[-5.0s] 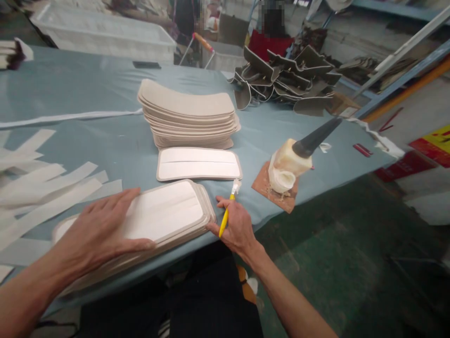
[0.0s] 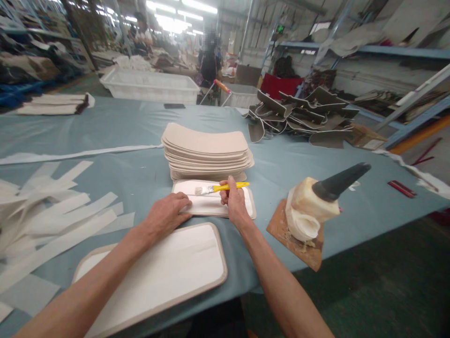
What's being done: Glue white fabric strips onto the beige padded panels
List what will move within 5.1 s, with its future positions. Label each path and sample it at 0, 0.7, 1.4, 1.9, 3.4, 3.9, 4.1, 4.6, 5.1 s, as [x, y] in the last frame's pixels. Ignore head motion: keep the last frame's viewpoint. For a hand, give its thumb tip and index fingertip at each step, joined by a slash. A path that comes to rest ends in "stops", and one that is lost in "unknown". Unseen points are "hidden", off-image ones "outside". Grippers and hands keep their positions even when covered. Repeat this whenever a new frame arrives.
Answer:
yellow-handled glue brush: [221, 189] [208, 185] [197, 188] [246, 191] [187, 186] [251, 194] [262, 195] [268, 197] [273, 204]
left hand: [189, 213]/[192, 209] [176, 207]/[177, 203] [175, 208]/[176, 211] [176, 204]/[174, 206] [171, 208]/[177, 209] [172, 207]/[176, 207] [173, 206]/[177, 206] [182, 214]/[175, 205] [176, 209]/[178, 203]
right hand: [230, 175]/[220, 186] [210, 172]/[206, 184] [195, 179]/[194, 189] [247, 182]/[245, 197] [186, 177]/[185, 189] [252, 187]/[252, 201] [263, 187]/[261, 201] [269, 188]/[267, 201] [262, 204]/[259, 202]

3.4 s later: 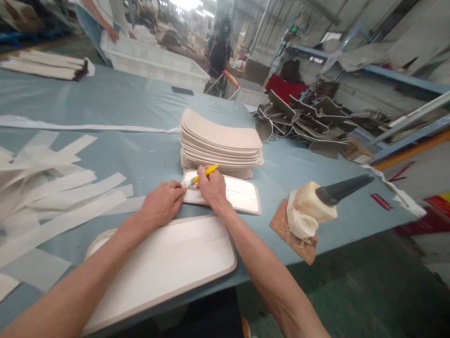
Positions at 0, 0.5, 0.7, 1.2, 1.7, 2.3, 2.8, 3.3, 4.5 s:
yellow-handled glue brush: [202, 176] [263, 191] [273, 193] [280, 195] [285, 203] [279, 202] [282, 236] [252, 256] [262, 258]
beige padded panel with white seamed face: [229, 192] [229, 192] [229, 192] [229, 192] [233, 192] [231, 186] [185, 230] [163, 264] [159, 259]
left hand: [184, 196]/[187, 197] [184, 194]/[185, 195] [185, 194]/[185, 194] [193, 202]/[184, 193] [189, 196]/[188, 191] [186, 182]/[187, 179] [66, 275]/[77, 261] outside/[58, 332] [55, 281]/[60, 262]
right hand: [203, 166]/[199, 178] [263, 184]/[261, 197] [273, 185]/[269, 198] [280, 187]/[276, 199] [274, 201]/[268, 199] [264, 206]/[260, 202] [254, 243]/[253, 244] [237, 265]/[232, 268] [254, 284]/[241, 258]

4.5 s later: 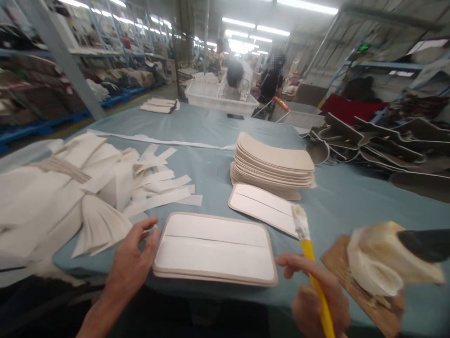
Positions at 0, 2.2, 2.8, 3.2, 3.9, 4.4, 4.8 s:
yellow-handled glue brush: [311, 263] [330, 234] [292, 231] [291, 238] stops
white fabric strip: hidden hidden hidden [156, 174] [143, 189] [161, 184] [209, 245]
right hand: [300, 286]/[286, 262] [346, 236]/[329, 235] [299, 242]/[285, 226] [305, 233]/[305, 222] [139, 148]/[145, 159] [142, 160]/[159, 176] [177, 222]/[191, 232]

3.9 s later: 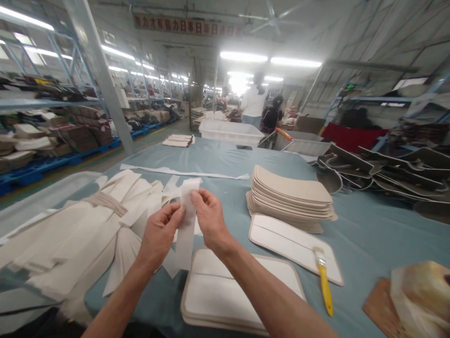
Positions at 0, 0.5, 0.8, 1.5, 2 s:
white fabric strip: [186, 223] [203, 220] [249, 285] [230, 292] [227, 293]
left hand: [188, 208]/[189, 210] [207, 236]/[209, 241] [171, 283]/[174, 275] [187, 310]/[193, 301] [187, 310]/[195, 302]
right hand: [189, 189]/[188, 196] [197, 202]/[202, 212] [216, 257]/[226, 268] [217, 274]/[221, 280] [214, 270]/[218, 281]

